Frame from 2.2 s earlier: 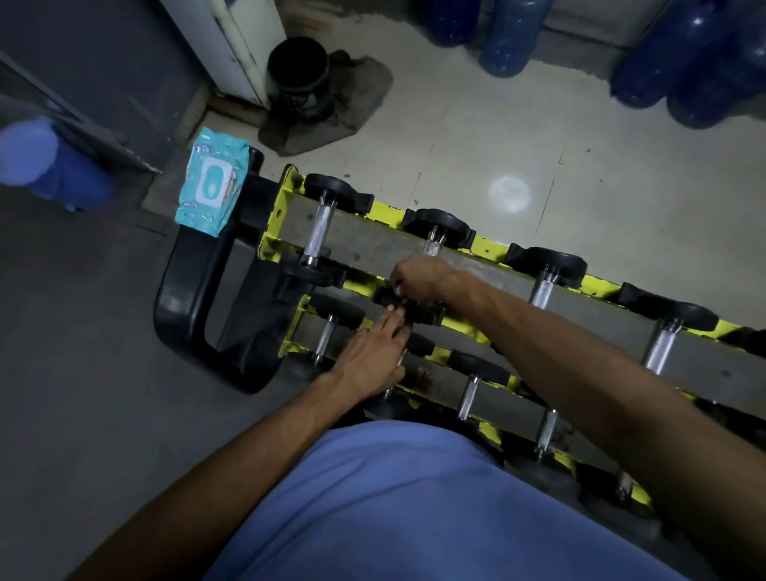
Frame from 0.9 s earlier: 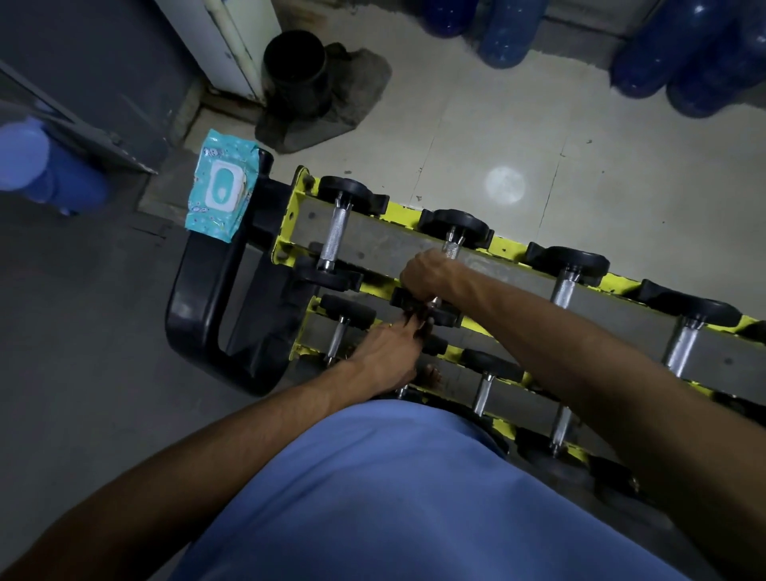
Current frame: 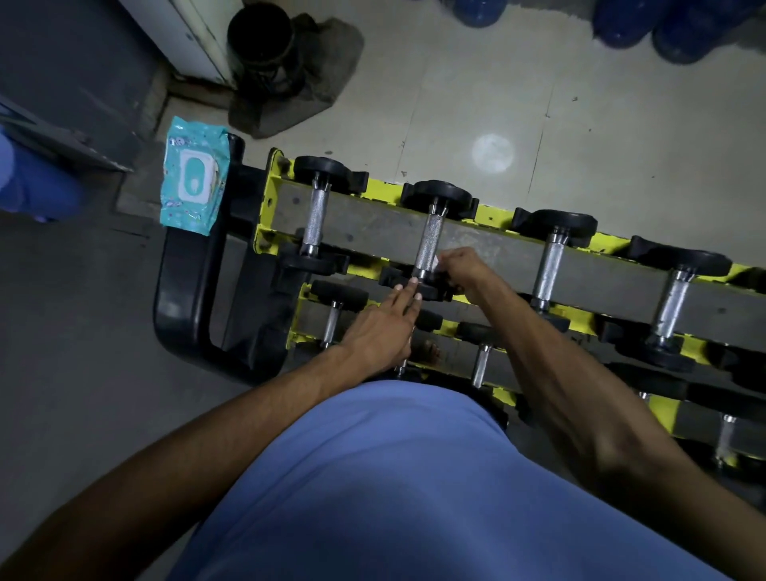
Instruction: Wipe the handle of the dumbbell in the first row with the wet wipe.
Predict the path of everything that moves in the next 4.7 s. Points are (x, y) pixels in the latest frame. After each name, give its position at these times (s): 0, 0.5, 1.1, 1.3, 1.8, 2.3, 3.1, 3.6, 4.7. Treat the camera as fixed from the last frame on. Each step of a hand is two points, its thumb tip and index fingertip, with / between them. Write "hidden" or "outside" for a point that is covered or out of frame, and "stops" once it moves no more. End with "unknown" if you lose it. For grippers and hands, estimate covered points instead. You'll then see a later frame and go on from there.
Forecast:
small white wet wipe: (436, 260) (441, 243) (448, 218) (437, 222) hidden hidden (430, 237) (447, 225) hidden
right hand: (442, 273)/(438, 271) (446, 254)/(427, 248) (450, 227)/(446, 224) (446, 225)/(444, 225) (415, 254)/(415, 250) (420, 240)/(414, 240) (438, 246)/(437, 236) (450, 221)/(443, 216) (446, 224)/(435, 219)

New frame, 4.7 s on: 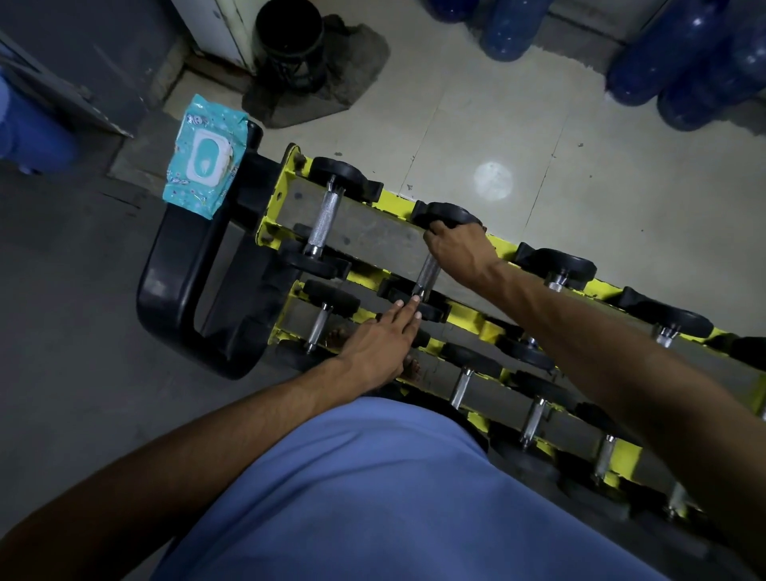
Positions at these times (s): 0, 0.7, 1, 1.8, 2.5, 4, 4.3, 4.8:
small white wet wipe: hidden (419, 278) (419, 279) (429, 273) (452, 252) (424, 278) (432, 254) (451, 244)
left hand: (401, 351)/(418, 305) (382, 348)/(414, 308) (387, 351)/(418, 305) (390, 347)/(417, 304) (392, 348)/(419, 304) (393, 359)/(416, 306) (393, 355)/(418, 305) (393, 352)/(418, 305)
right hand: (453, 247)/(443, 241) (428, 271)/(417, 267) (434, 276)/(417, 270) (439, 283)/(437, 277) (453, 253)/(446, 249) (434, 275)/(431, 273) (446, 259)/(444, 255) (454, 249)/(449, 245)

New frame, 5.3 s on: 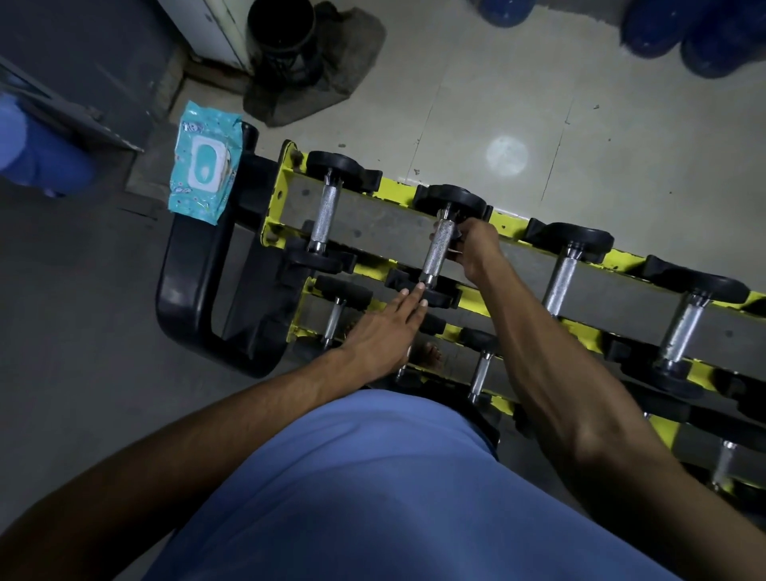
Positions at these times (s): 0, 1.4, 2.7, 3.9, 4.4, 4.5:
small white wet wipe: hidden (434, 216) (442, 279) (462, 224) (448, 232) (445, 231)
left hand: (398, 342)/(423, 294) (405, 348)/(427, 294) (418, 355)/(429, 295) (400, 346)/(426, 293) (393, 345)/(417, 305) (393, 344)/(419, 304)
right hand: (458, 235)/(444, 228) (451, 240)/(444, 225) (447, 283)/(454, 290) (462, 226)/(454, 231) (454, 234)/(451, 234) (449, 241)/(450, 235)

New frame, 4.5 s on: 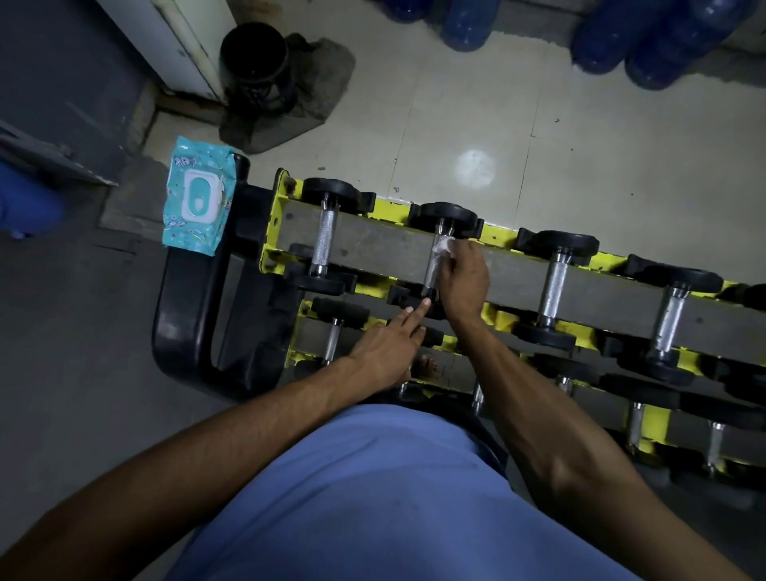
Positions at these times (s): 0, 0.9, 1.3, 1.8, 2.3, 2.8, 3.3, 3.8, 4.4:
small white wet wipe: (443, 246) (428, 277) (421, 291) (434, 255) (446, 285) (459, 242) (433, 249) (433, 262) (431, 253)
right hand: (448, 256)/(448, 249) (424, 273)/(427, 273) (429, 290)/(421, 291) (451, 256)/(440, 250) (446, 288)/(445, 298) (455, 245)/(456, 243) (453, 259)/(438, 234) (451, 257)/(435, 254) (441, 264)/(442, 250)

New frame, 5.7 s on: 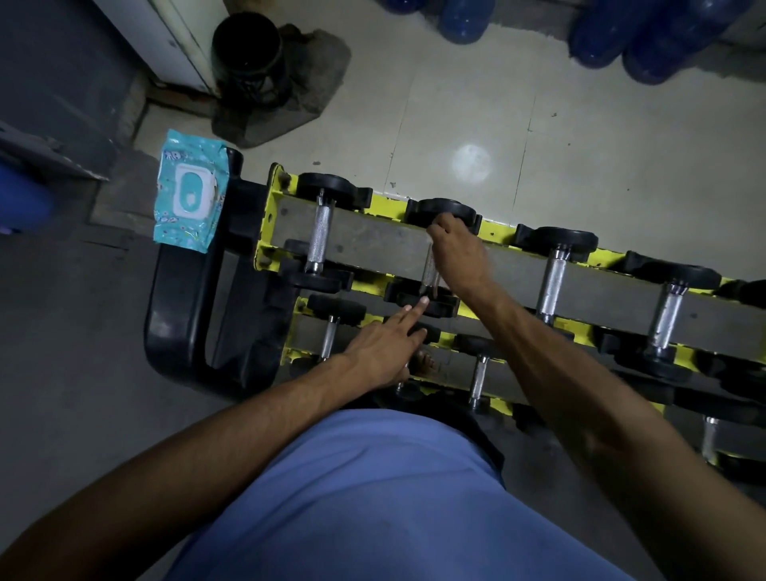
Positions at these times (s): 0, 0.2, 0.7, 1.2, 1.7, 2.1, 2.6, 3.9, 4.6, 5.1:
small white wet wipe: (429, 246) hidden hidden hidden (442, 283) (440, 289) (455, 275) hidden (556, 315) hidden
left hand: (406, 366)/(425, 321) (407, 366)/(425, 321) (408, 365)/(420, 327) (407, 366)/(421, 327) (401, 365)/(423, 322) (396, 360)/(423, 323) (426, 336)/(433, 313) (559, 392)/(554, 335) (559, 384)/(557, 328) (558, 387)/(553, 335)
right hand: (442, 249)/(437, 239) (449, 260)/(428, 245) (425, 274)/(422, 272) (418, 286)/(411, 281) (446, 294)/(442, 289) (444, 298)/(431, 294) (466, 284)/(460, 276) (550, 325)/(546, 322) (557, 322)/(566, 326) (534, 313)/(530, 308)

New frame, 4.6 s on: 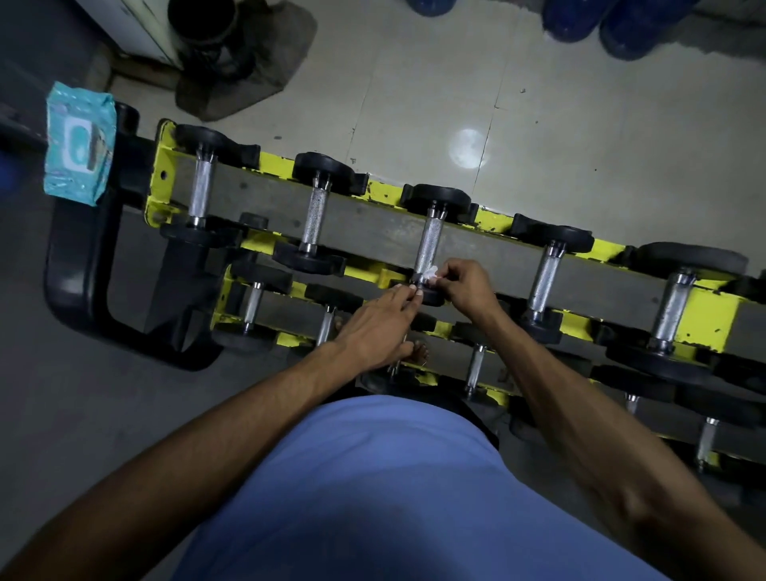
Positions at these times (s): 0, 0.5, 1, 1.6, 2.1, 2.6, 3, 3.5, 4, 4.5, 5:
small white wet wipe: (430, 276) hidden hidden (421, 260) (447, 228) (439, 217) hidden hidden hidden (419, 274) (425, 264)
right hand: (432, 283)/(438, 286) (405, 272)/(406, 268) (426, 278)/(420, 277) (435, 268)/(432, 259) (448, 238)/(442, 225) (441, 231)/(441, 221) (420, 255)/(417, 252) (418, 253)/(413, 247) (423, 281)/(414, 276) (430, 278)/(426, 269) (435, 267)/(435, 267)

